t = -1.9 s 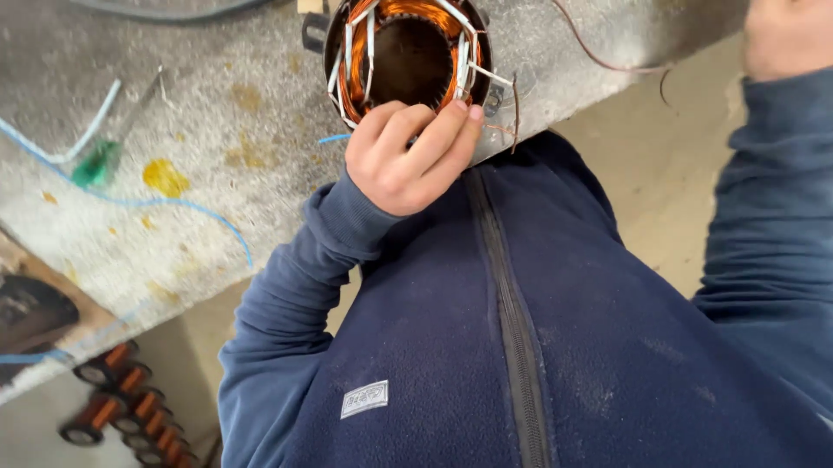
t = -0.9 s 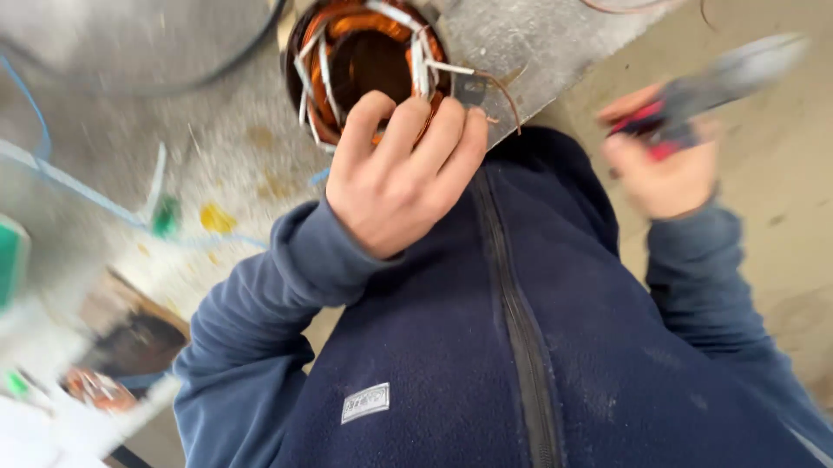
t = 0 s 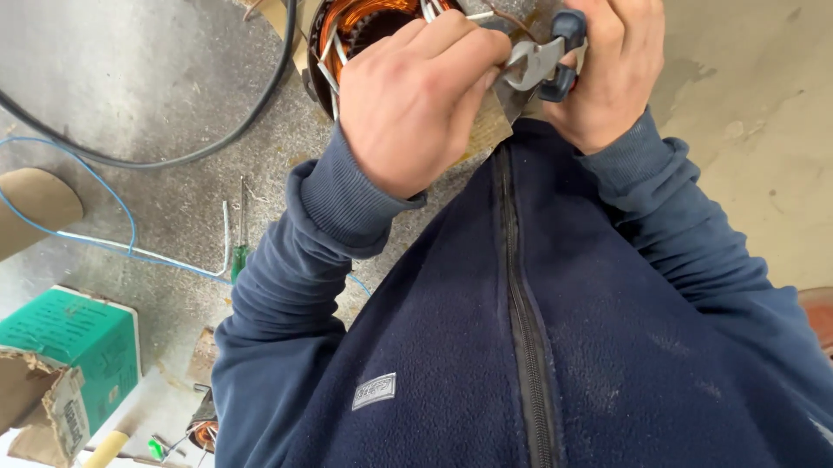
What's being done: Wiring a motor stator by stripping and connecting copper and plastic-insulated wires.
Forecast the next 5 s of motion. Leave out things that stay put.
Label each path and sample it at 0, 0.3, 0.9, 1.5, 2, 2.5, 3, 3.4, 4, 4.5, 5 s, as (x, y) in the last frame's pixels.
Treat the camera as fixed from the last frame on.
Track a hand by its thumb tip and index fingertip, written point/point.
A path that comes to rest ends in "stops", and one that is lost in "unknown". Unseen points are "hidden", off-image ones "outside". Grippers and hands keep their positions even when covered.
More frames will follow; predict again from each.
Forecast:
red and dark blue cutting pliers: (552, 60) (557, 66) (554, 73) outside outside outside stops
left hand: (482, 72)/(494, 57) (491, 82)/(503, 67) (494, 87)/(506, 73) (477, 89)/(490, 58) (465, 149)/(480, 120) (457, 144)/(455, 126) (457, 150)/(462, 127) (461, 136)/(467, 113) (498, 156)/(495, 124) (591, 112)/(604, 93) (490, 179)/(492, 158)
right hand: (567, 51)/outside (557, 47)/(582, 18) (542, 65)/(562, 35) outside outside (520, 119)/(519, 111) (540, 84)/(532, 114) (516, 105)/(512, 100) (561, 37)/(576, 26) (490, 115)/(493, 103) (475, 102)/(488, 91)

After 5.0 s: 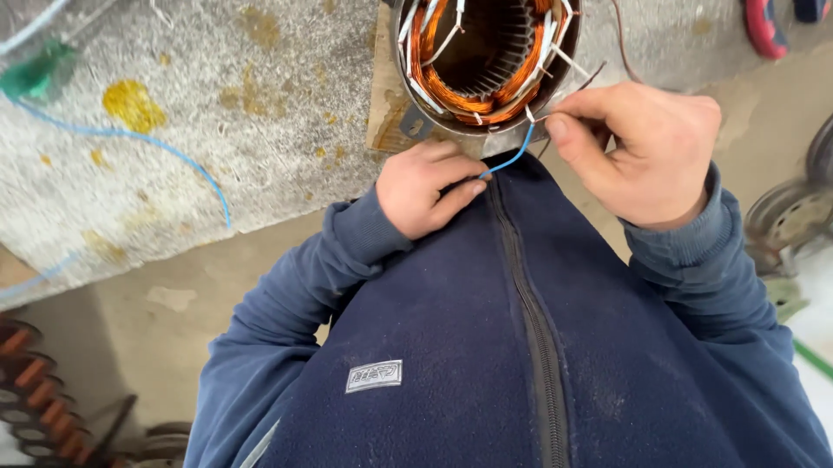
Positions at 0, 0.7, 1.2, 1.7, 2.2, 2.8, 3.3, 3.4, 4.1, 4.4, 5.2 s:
long blue insulated wire: (130, 134) (130, 134) (130, 134) (130, 134) (130, 134) (65, 91) (180, 46) (136, 79) (156, 243) (216, 256) (307, 269)
motor stator with copper windings: (485, 52) (485, 52) (513, 11) (511, 19) outside (453, 7) stops
left hand: (480, 190)/(486, 174) (438, 167)/(437, 150) (435, 112)/(435, 105) (414, 91)/(420, 93) (232, 149)/(208, 116) (229, 144)/(230, 138) (187, 163)/(183, 159) (177, 192)/(170, 190) (482, 218)/(475, 206) (440, 217)/(446, 198) (411, 189)/(411, 171)
right hand: (552, 115)/(567, 111) (684, 106)/(684, 94) outside outside (584, 33)/outside outside outside outside (525, 188)/(525, 166) (580, 126)/(598, 102) outside

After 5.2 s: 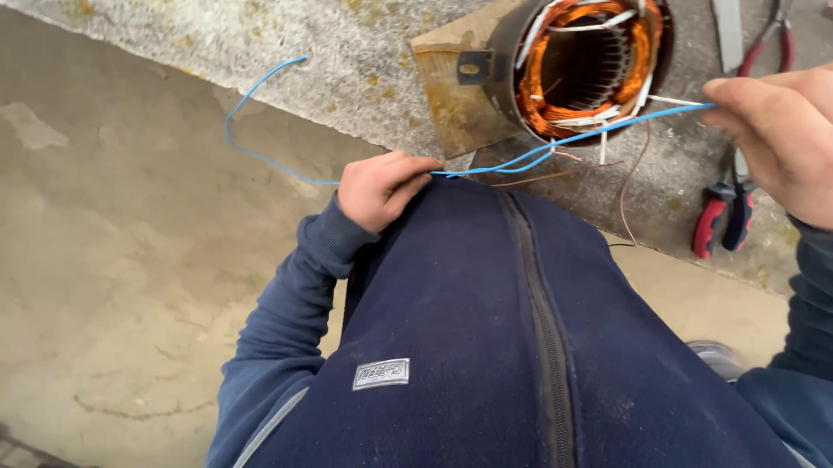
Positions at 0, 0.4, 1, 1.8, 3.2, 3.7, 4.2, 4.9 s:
red and dark blue cutting pliers: (729, 202) (729, 202) (729, 202) (729, 202) (729, 202) (782, 134) (646, 153) (406, 187)
long blue insulated wire: (325, 183) (346, 183) (440, 176) (435, 161) (396, 187) (393, 200) (408, 194) (395, 168)
left hand: (427, 181)/(436, 165) (449, 195)/(462, 179) (425, 180)/(435, 186) (420, 163)/(430, 168) (396, 183)/(404, 184) (378, 225)/(397, 216) (365, 218)/(380, 220) (339, 199)/(353, 196)
right hand: (711, 118)/(725, 101) (721, 103)/(721, 93) (738, 114)/(731, 94) (748, 111)/(745, 91) (762, 159)/(779, 139) (806, 121)/(799, 137) (778, 186)/(773, 178) (417, 216)/(395, 170)

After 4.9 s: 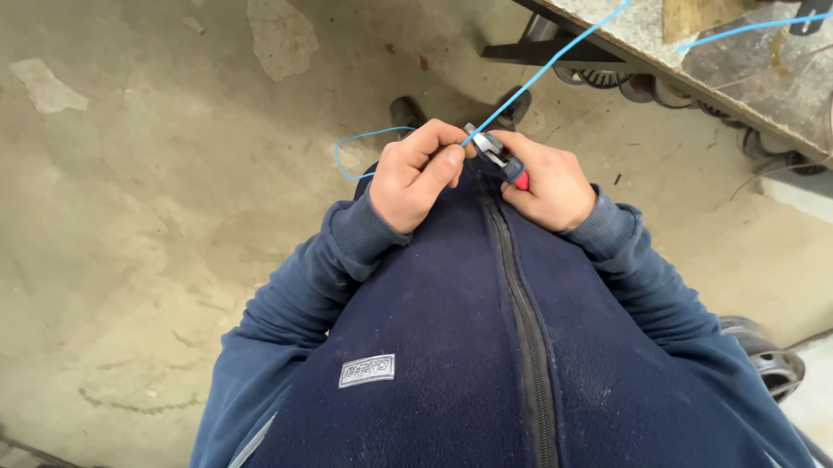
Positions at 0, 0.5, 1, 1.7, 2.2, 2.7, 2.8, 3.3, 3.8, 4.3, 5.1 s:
red and dark blue cutting pliers: (498, 156) (497, 160) (508, 168) (510, 174) (496, 157) (507, 145) (519, 159) (819, 113) outside stops
long blue insulated wire: (465, 142) (469, 148) (456, 161) (444, 134) outside outside outside stops
short blue insulated wire piece: hidden hidden hidden hidden outside outside outside outside (500, 111) (419, 168) (450, 157)
left hand: (456, 151)/(467, 151) (459, 155)/(461, 158) (457, 164)/(463, 162) (465, 146)/(477, 152) outside unknown
right hand: (507, 187)/(493, 135) (516, 190)/(498, 132) (513, 197)/(500, 151) (481, 182)/(493, 160) (474, 171)/(488, 147) (485, 156)/(498, 131) (496, 166)/(510, 141) (748, 119)/(784, 123) (486, 150)/(472, 90) (532, 120)/(480, 138) (456, 158)/(436, 120)

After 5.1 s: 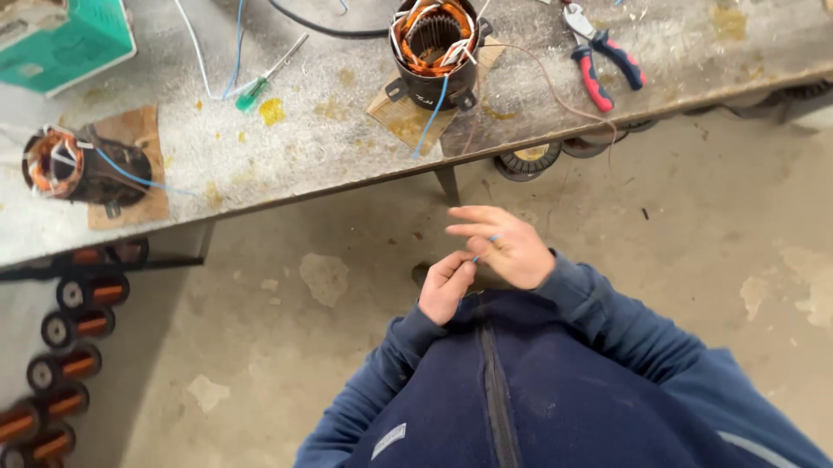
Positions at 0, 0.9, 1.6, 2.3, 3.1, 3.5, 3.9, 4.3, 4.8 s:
red and dark blue cutting pliers: (596, 52) (641, 38) (564, 254) (558, 245) (567, 244) (567, 245) (566, 250) (568, 256) (569, 258)
short blue insulated wire piece: (479, 255) (517, 218) (526, 227) (530, 233) (546, 256) (548, 263) (553, 266) (557, 279) (562, 276)
left hand: (472, 266)/(481, 262) (505, 232)/(517, 227) (523, 235)/(526, 240) (528, 239)/(527, 232) (538, 257)/(540, 256) (541, 264)/(546, 269) (547, 269)/(547, 269) (556, 284)/(553, 277) (558, 283)/(556, 276)
right hand: (470, 247)/(449, 236) (632, 57)/(627, 38) (549, 264)/(535, 225) (552, 254)/(548, 205) (545, 241)/(557, 205) (551, 231)/(559, 200) (554, 232)/(562, 215) (551, 246)/(558, 215) (555, 244)/(562, 224)

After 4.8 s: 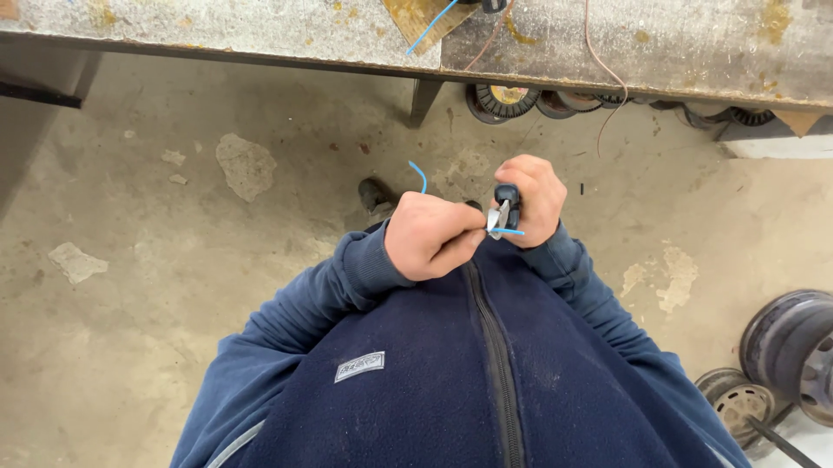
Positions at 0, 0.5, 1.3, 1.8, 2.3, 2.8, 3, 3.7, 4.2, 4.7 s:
red and dark blue cutting pliers: (504, 211) (507, 208) (488, 259) (488, 253) (486, 241) (488, 259) (483, 264) (505, 265) (676, 261) (562, 229)
short blue insulated wire piece: (487, 230) (485, 229) (471, 277) (454, 269) (470, 243) (470, 249) (464, 257) (461, 263) (446, 250) (422, 210)
left hand: (480, 237)/(481, 229) (476, 225)/(480, 235) (463, 282)/(475, 277) (443, 276)/(464, 270) (459, 261)/(462, 254) (464, 253)/(456, 271) (458, 259)/(450, 279) (452, 266)/(437, 285) (432, 255)/(415, 274) (408, 211)/(401, 233)
right hand: (489, 193)/(503, 171) (500, 183)/(513, 164) (465, 275)/(477, 242) (463, 273)/(476, 237) (465, 252)/(468, 210) (469, 271)/(473, 245) (463, 269)/(471, 246) (466, 272)/(487, 253) (673, 269)/(706, 230) (568, 242)/(563, 184)

